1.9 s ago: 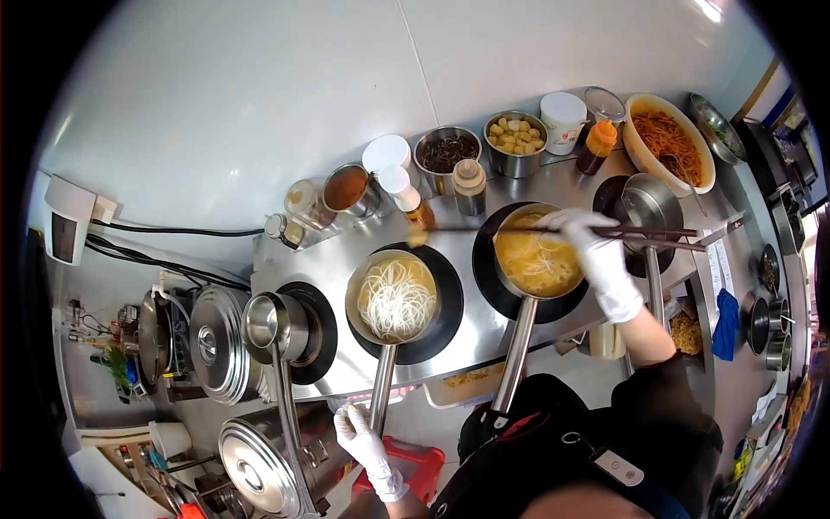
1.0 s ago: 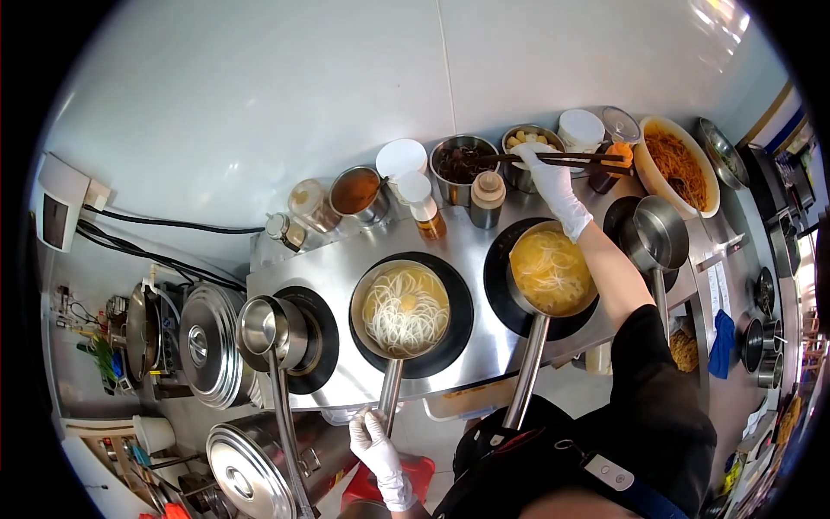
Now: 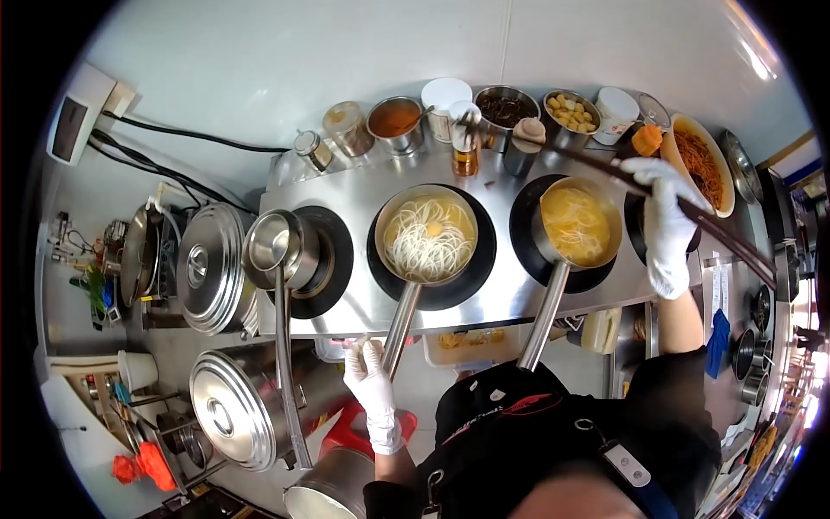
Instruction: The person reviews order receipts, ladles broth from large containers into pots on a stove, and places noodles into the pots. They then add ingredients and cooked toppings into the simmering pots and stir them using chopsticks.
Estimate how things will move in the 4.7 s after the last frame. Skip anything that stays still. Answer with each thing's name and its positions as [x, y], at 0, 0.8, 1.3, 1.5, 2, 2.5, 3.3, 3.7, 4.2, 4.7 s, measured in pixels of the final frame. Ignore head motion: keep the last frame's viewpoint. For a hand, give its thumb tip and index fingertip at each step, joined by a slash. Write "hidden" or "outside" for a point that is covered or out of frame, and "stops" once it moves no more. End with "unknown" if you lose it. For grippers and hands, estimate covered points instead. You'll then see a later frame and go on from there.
long dark wooden chopsticks: [642, 189] [571, 219] [589, 247] [594, 277] [740, 239] [657, 126] [646, 125] [709, 170] [609, 104] [617, 107]
clump of dark shredded fungus: [467, 127] [441, 216] stops
fried tofu puff: hidden hidden hidden hidden hidden hidden [571, 101] [573, 137] [583, 216] [583, 216]
left hand: [367, 345]/[370, 337] [389, 332]/[387, 324] [388, 334]/[387, 325] [403, 334]/[401, 329] [455, 314]/[451, 305] [509, 328]/[504, 322] [541, 298]/[536, 292] [525, 307]/[521, 302] [520, 306]/[517, 302] [510, 300]/[509, 296]
right hand: [652, 175]/[638, 180] [547, 210]/[545, 206] [562, 228]/[563, 236] [561, 279]/[559, 275] [712, 198]/[709, 193] [639, 113]/[637, 112] [630, 112]/[627, 111] [688, 157]/[681, 150] [585, 98]/[581, 98] [594, 92]/[589, 94]

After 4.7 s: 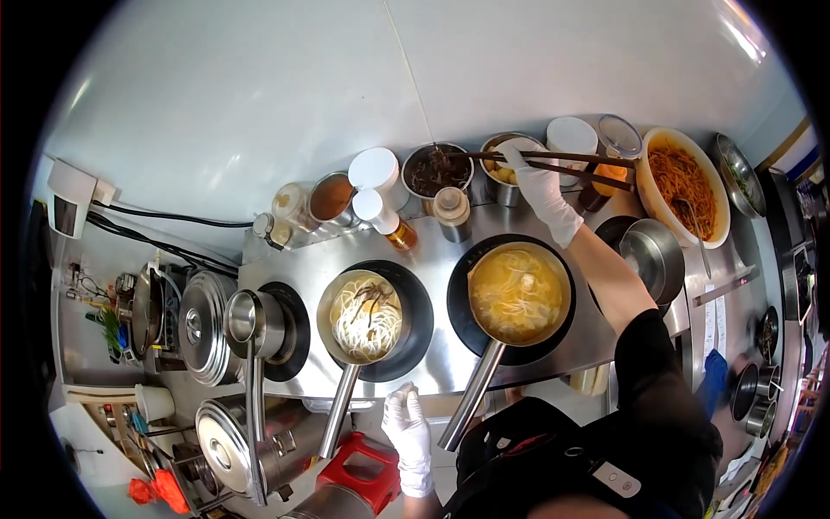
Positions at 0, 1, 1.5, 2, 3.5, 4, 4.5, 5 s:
long dark wooden chopsticks: [538, 160] [631, 340] [580, 477] [567, 382] [589, 365] [577, 372] [581, 366] [568, 381]
small steel serving ladle: [699, 237] [699, 237] [699, 237] [704, 231] [704, 201] [708, 216] [705, 199] [724, 205]
clump of dark shredded fungus: [437, 160] [516, 264] [515, 287] stops
scoop of orange shredded vegetables: hidden hidden hidden hidden hidden hidden [667, 175] [686, 181]
left hand: [411, 394]/[411, 390] [407, 407]/[406, 401] [506, 410]/[544, 410] [539, 335]/[550, 332] [559, 325]/[569, 324] [548, 335]/[558, 332] [555, 333]/[565, 330] [538, 345]/[542, 347]
right hand: [505, 149]/[500, 152] [614, 326]/[607, 323] [543, 459]/[538, 446] [708, 261]/[706, 252] [720, 197]/[714, 198] [714, 215]/[711, 216] [724, 201]/[720, 201] [747, 207]/[741, 207]

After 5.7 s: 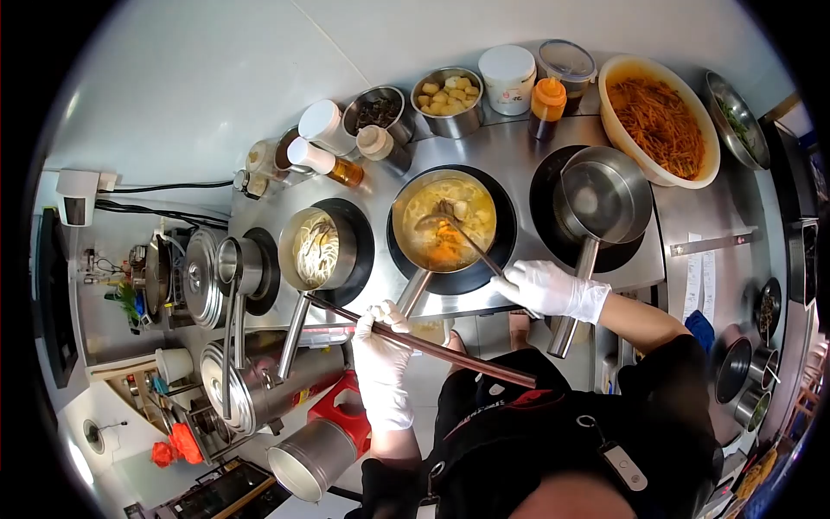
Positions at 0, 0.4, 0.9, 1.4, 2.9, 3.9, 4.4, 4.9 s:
long dark wooden chopsticks: [415, 343] [438, 327] [468, 297] [473, 292] [413, 353] [302, 392] [469, 361] [538, 361]
small steel serving ladle: [472, 244] [664, 132] [638, 105] [633, 142] [648, 132] [353, 202] [517, 170] [668, 164]
scoop of orange shredded vegetables: hidden hidden hidden [630, 113] [595, 118] [309, 243] stops
left hand: [371, 309]/[374, 311] [395, 286]/[403, 284] [429, 251]/[434, 249] [434, 249]/[441, 247] [361, 309]/[365, 311] [272, 371]/[275, 375] [402, 300]/[424, 311] [518, 321]/[545, 319]
right hand: [513, 291]/[499, 276] [700, 176]/[696, 163] [661, 121]/[660, 117] [661, 147]/[660, 148] [706, 126]/[694, 129] [327, 240]/[322, 235] [695, 222]/[696, 212] [698, 238]/[704, 216]

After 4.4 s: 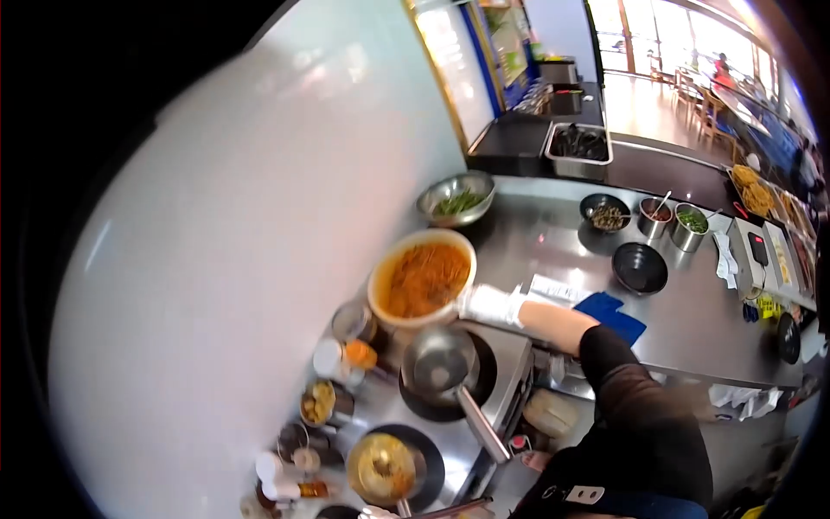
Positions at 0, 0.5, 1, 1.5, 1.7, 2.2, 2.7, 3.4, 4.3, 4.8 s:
long dark wooden chopsticks: [428, 511] [416, 477] [402, 511] outside outside outside outside [391, 464] [404, 465] [400, 458]
small steel serving ladle: [382, 407] [443, 299] stops
left hand: [360, 510]/[373, 507] [373, 470]/[388, 460] outside/[380, 505] outside outside outside outside outside outside outside
right hand: [463, 315]/[459, 310] [465, 323]/[455, 310] outside outside outside outside outside [380, 472]/[384, 470] [394, 476]/[395, 473] [389, 462]/[384, 458]

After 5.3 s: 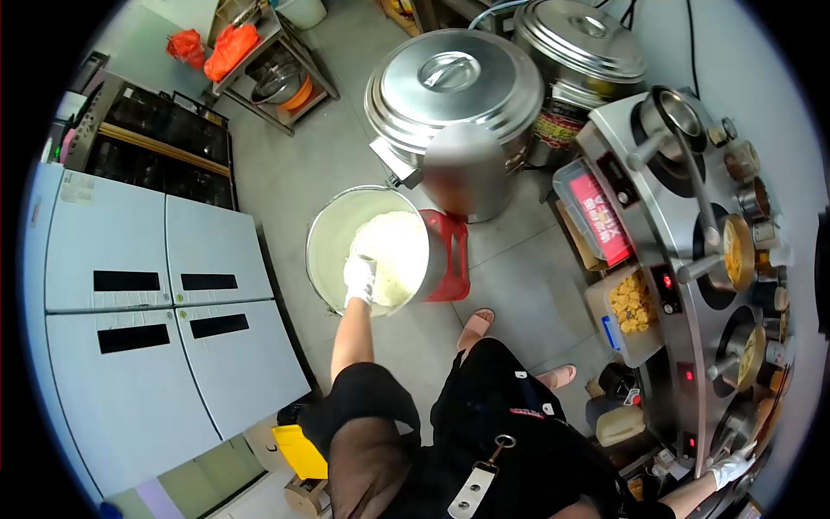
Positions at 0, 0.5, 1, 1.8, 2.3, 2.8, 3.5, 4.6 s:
long dark wooden chopsticks: [773, 423] [783, 412] [772, 433] [705, 458] hidden hidden [756, 427] [745, 452]
strands of white noodles: hidden hidden [330, 203] hidden hidden hidden [778, 377] hidden
left hand: [371, 262]/[370, 261] [384, 257]/[378, 258] [297, 197]/[299, 196] unknown
right hand: [743, 449]/[760, 447] [739, 468]/[759, 452] [752, 460]/[767, 445] [721, 480]/[710, 458] unknown

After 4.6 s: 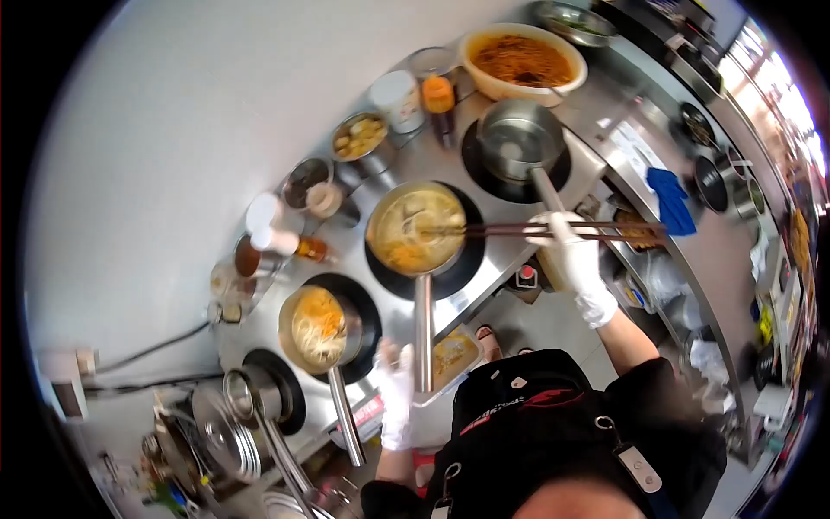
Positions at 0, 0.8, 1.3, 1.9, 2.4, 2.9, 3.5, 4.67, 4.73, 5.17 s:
long dark wooden chopsticks: [545, 231] [672, 277] [733, 253] [795, 276] hidden hidden hidden hidden hidden hidden
black ribbed bowl: [711, 184] [711, 184] [711, 184] [712, 183] [767, 232] [799, 290] [808, 298] [804, 285] [802, 282] [793, 275]
red sausage: hidden hidden hidden hidden hidden hidden [819, 316] hidden hidden [785, 273]
left hand: [408, 350]/[388, 341] [642, 304]/[640, 296] [670, 256]/[664, 255] [699, 191]/[694, 194] [753, 225]/[751, 227] [792, 287]/[790, 284] [802, 295]/[800, 292] [798, 284]/[794, 278] [796, 283]/[792, 277] [786, 279]/[782, 276]
right hand: [552, 216]/[542, 221] [706, 284]/[703, 285] [762, 275]/[758, 270] [798, 298]/[799, 299] unknown

